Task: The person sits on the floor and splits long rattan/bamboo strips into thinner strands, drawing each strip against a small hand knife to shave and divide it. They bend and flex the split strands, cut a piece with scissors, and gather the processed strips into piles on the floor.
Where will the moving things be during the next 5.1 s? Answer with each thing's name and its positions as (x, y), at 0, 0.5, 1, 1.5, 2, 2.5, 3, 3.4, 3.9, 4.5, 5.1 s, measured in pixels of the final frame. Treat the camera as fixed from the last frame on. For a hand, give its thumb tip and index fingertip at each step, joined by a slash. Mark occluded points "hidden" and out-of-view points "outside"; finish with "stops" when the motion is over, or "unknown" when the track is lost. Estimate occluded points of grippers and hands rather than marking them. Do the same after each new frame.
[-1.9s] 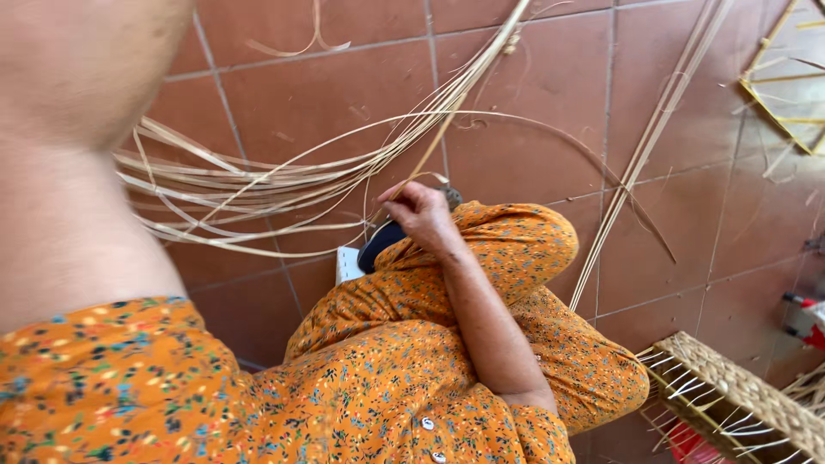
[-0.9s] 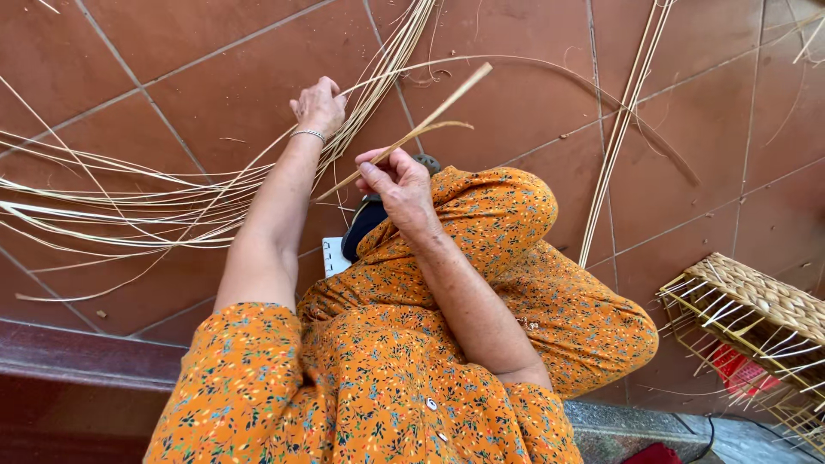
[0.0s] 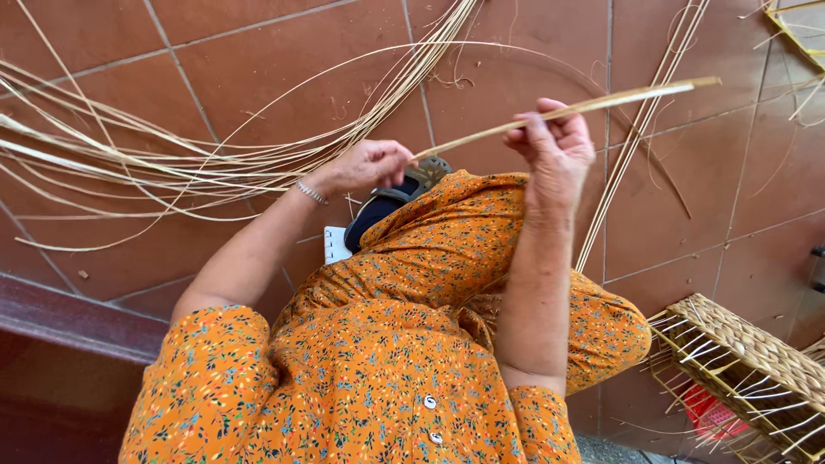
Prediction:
wooden-handled knife: hidden hidden hidden hidden hidden hidden (529, 321) (529, 321) (529, 321) (523, 320) (571, 321)
long single rattan strip: (322, 72) (322, 72) (322, 72) (386, 54) (524, 41) (718, 246) (681, 335) (667, 366) (646, 327) (631, 324) (693, 363)
split rattan strip: (410, 160) (430, 172) (314, 168) (253, 169) hidden hidden hidden hidden hidden hidden hidden
bundle of thin rattan strands: (271, 170) (298, 163) (197, 135) (215, 140) stops
left hand: (407, 152)/(412, 169) (359, 142)/(350, 120) (236, 114)/(232, 104) (382, 83)/(377, 57) (410, 41)/(421, 19) (433, 111)/(440, 110) (299, 113)/(309, 108) (490, 230)/(496, 225) (501, 232)/(509, 229) (499, 235)/(504, 232) (521, 240)/(527, 238)
right hand: (535, 115)/(544, 102) (556, 133)/(558, 126) (486, 148)/(485, 142) (493, 153)/(490, 151) (537, 131)/(525, 123) (627, 153)/(608, 117) (672, 223)/(669, 203) (639, 287)/(624, 253) (516, 274)/(534, 288) (531, 311)/(538, 329) (581, 317)/(571, 305)

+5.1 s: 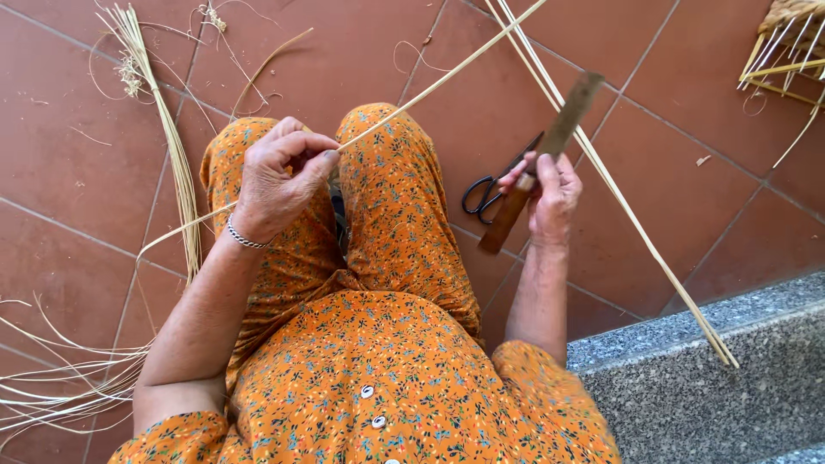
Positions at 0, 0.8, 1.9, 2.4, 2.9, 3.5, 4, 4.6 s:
wooden-handled knife: (538, 165) (386, 196) (435, 185) (480, 174) (450, 186) (437, 193) (398, 210) (456, 180)
long single rattan strip: (400, 111) (358, 161) (305, 210) (283, 214) (295, 192) (343, 188) (413, 172) (226, 223)
left hand: (332, 157)/(333, 149) (288, 202)/(285, 193) (212, 256)/(209, 249) (161, 262)/(156, 258) (332, 205)/(326, 178) (358, 135)/(359, 140) (359, 186)/(351, 180) (270, 211)/(260, 210)
right hand: (549, 149)/(531, 148) (381, 183)/(376, 152) (437, 174)/(443, 144) (478, 160)/(486, 137) (452, 178)/(459, 146) (444, 187)/(445, 147) (403, 203)/(401, 167) (463, 171)/(458, 155)

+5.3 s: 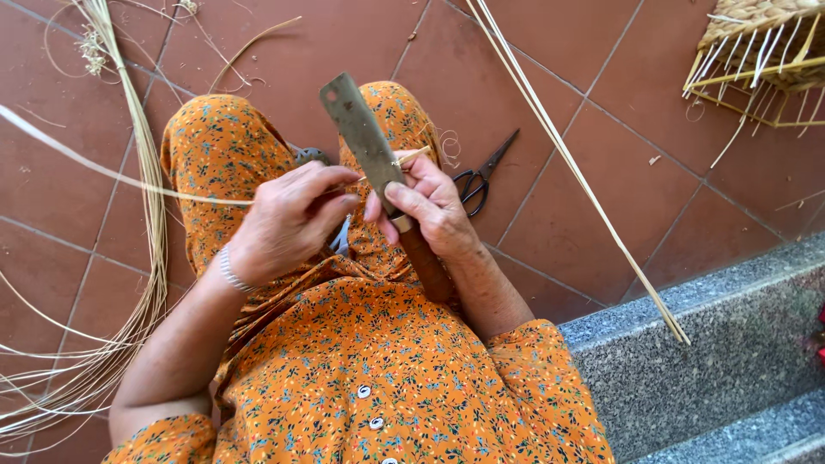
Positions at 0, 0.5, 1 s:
wooden-handled knife: (389, 191) (441, 168) (410, 199)
long single rattan strip: (116, 177) (62, 173) (54, 151)
left hand: (350, 200)/(349, 182) (324, 164)/(321, 156) (340, 156)/(338, 147)
right hand: (396, 184)/(386, 169) (450, 162)/(446, 119) (421, 193)/(404, 137)

